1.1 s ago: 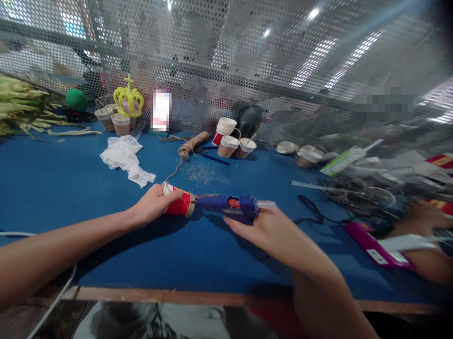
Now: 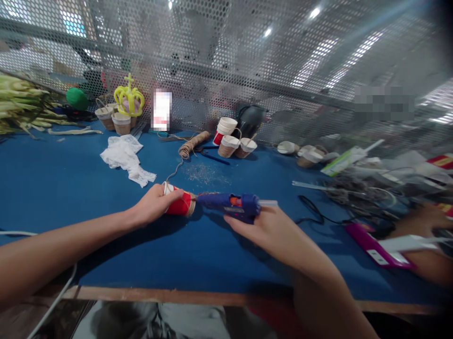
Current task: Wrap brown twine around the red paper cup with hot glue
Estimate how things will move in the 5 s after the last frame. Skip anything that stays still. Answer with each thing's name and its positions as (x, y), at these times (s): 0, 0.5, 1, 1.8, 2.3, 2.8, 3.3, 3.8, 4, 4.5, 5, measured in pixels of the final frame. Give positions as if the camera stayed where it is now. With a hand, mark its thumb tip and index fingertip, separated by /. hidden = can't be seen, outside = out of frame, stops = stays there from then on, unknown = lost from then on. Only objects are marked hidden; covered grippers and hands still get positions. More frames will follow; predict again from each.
left hand: (235, 194)/(235, 207) (235, 195)/(236, 208) (235, 197)/(234, 211) (236, 197)/(235, 211) (235, 193)/(235, 207) (235, 194)/(233, 210) (237, 198)/(237, 212) (237, 201)/(233, 218) (237, 202)/(234, 217) (237, 200)/(233, 216) (235, 196)/(235, 211)

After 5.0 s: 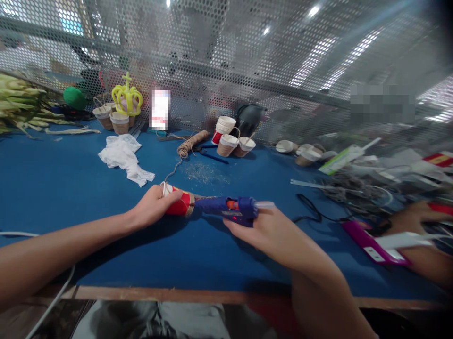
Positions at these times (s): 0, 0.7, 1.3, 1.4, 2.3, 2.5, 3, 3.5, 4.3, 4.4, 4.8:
red paper cup: (179, 202) (174, 195) (174, 197) (177, 201) (185, 212) (188, 213) (190, 213) (190, 211) stops
blue hot glue gun: (231, 206) (243, 164) (235, 169) stops
brown twine strand: (173, 171) (173, 171) (173, 171) (173, 171) (216, 183) (216, 182) (213, 182) (212, 181) (207, 181) (206, 182) (202, 184)
left hand: (233, 194)/(233, 209) (231, 188)/(227, 203) (234, 195)/(234, 209) (236, 203)/(233, 218) (247, 219)/(236, 228) (248, 221)/(240, 229) (250, 224)/(244, 231) (249, 224)/(245, 232) (244, 230)/(230, 241) stops
right hand: (276, 220)/(286, 233) (289, 176)/(291, 184) (262, 172)/(266, 179) (241, 179)/(243, 190) (273, 170)/(274, 175) (269, 171)/(269, 176) (264, 173)/(265, 177) (261, 176)/(263, 180) (252, 184)/(255, 189) (252, 186)/(254, 190) (246, 192)/(247, 196)

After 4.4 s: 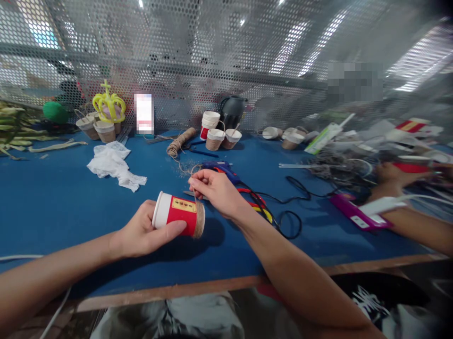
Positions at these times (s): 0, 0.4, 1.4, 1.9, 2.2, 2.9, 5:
red paper cup: (179, 215) (177, 214) (170, 203) (166, 200) (163, 207) (166, 216) (165, 206)
blue hot glue gun: (223, 169) (223, 169) (223, 169) (223, 169) (223, 169) (223, 169) (218, 207)
brown twine strand: (193, 186) (189, 188) (190, 179) (183, 193) (177, 199) (170, 191) (165, 184)
left hand: (232, 226)/(222, 238) (232, 225)/(221, 237) (229, 208)/(235, 208) (225, 193)/(231, 197) (223, 190)/(225, 197) (227, 202)/(219, 210) (221, 192)/(221, 199)
right hand: (239, 183)/(241, 187) (234, 189)/(235, 193) (242, 178)/(246, 188) (235, 202)/(242, 204) (230, 214)/(237, 216) (227, 193)/(216, 199) (256, 208)/(260, 215)

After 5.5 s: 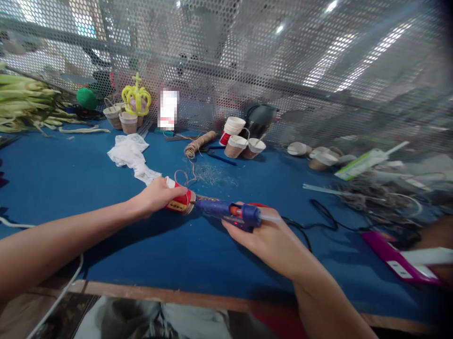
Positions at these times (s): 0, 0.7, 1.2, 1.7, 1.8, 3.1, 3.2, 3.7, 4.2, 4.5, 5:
blue hot glue gun: (234, 212) (234, 213) (230, 217) (231, 217) (231, 216) (233, 213) (233, 211) (232, 207) stops
left hand: (238, 193)/(234, 201) (237, 193)/(234, 201) (237, 192)/(231, 202) (237, 193)/(231, 203) (237, 193)/(232, 202) (238, 195)/(234, 203) (238, 195)/(234, 204) (238, 194)/(233, 205) (239, 195)/(224, 205) stops
right hand: (274, 222)/(284, 232) (273, 221)/(280, 231) (274, 225)/(275, 232) (275, 224)/(275, 232) (275, 224)/(277, 234) (274, 220)/(282, 231) (274, 220)/(280, 230) (273, 216)/(279, 227) stops

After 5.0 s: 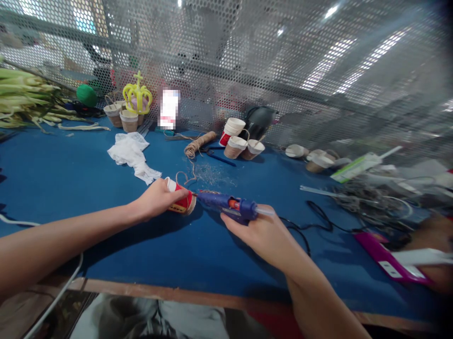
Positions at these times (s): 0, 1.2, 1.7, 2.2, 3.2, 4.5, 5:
blue hot glue gun: (231, 205) (234, 212) (234, 214) (234, 217) (233, 218) (233, 206) (235, 215)
left hand: (240, 195)/(227, 206) (239, 196)/(237, 207) (239, 196)/(235, 206) (238, 196)/(235, 206) (238, 196)/(236, 206) (239, 197)/(228, 208) (238, 197)/(238, 205)
right hand: (273, 215)/(283, 227) (276, 222)/(283, 232) (276, 222)/(281, 232) (277, 225)/(277, 232) (274, 225)/(279, 235) (275, 215)/(285, 227) (278, 224)/(278, 233)

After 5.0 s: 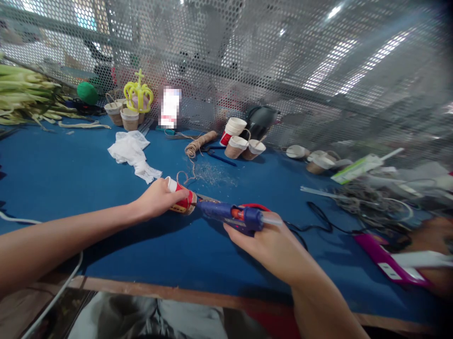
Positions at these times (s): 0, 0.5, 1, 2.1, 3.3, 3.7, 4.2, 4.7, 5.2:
red paper cup: (182, 199) (182, 198) (182, 199) (181, 198) (179, 196) (184, 203) (187, 206) (186, 208) (190, 209)
blue hot glue gun: (236, 215) (235, 217) (236, 207) (236, 213) (239, 173) (244, 174) stops
brown twine strand: (187, 175) (187, 175) (187, 175) (187, 175) (187, 175) (187, 175) (207, 185) (213, 187) (211, 189)
left hand: (239, 197)/(239, 205) (239, 197)/(238, 205) (240, 197)/(233, 207) (240, 197)/(239, 206) (242, 197)/(242, 204) (246, 212)/(242, 222) (249, 207)/(242, 215) (253, 207)/(246, 213) (249, 208)/(245, 216)
right hand: (279, 224)/(279, 233) (279, 225)/(273, 231) (278, 217)/(290, 229) (278, 224)/(278, 235) (289, 178)/(293, 187) (233, 196)/(228, 195) (258, 185)/(259, 189) (265, 186)/(266, 191) (260, 187)/(262, 192)

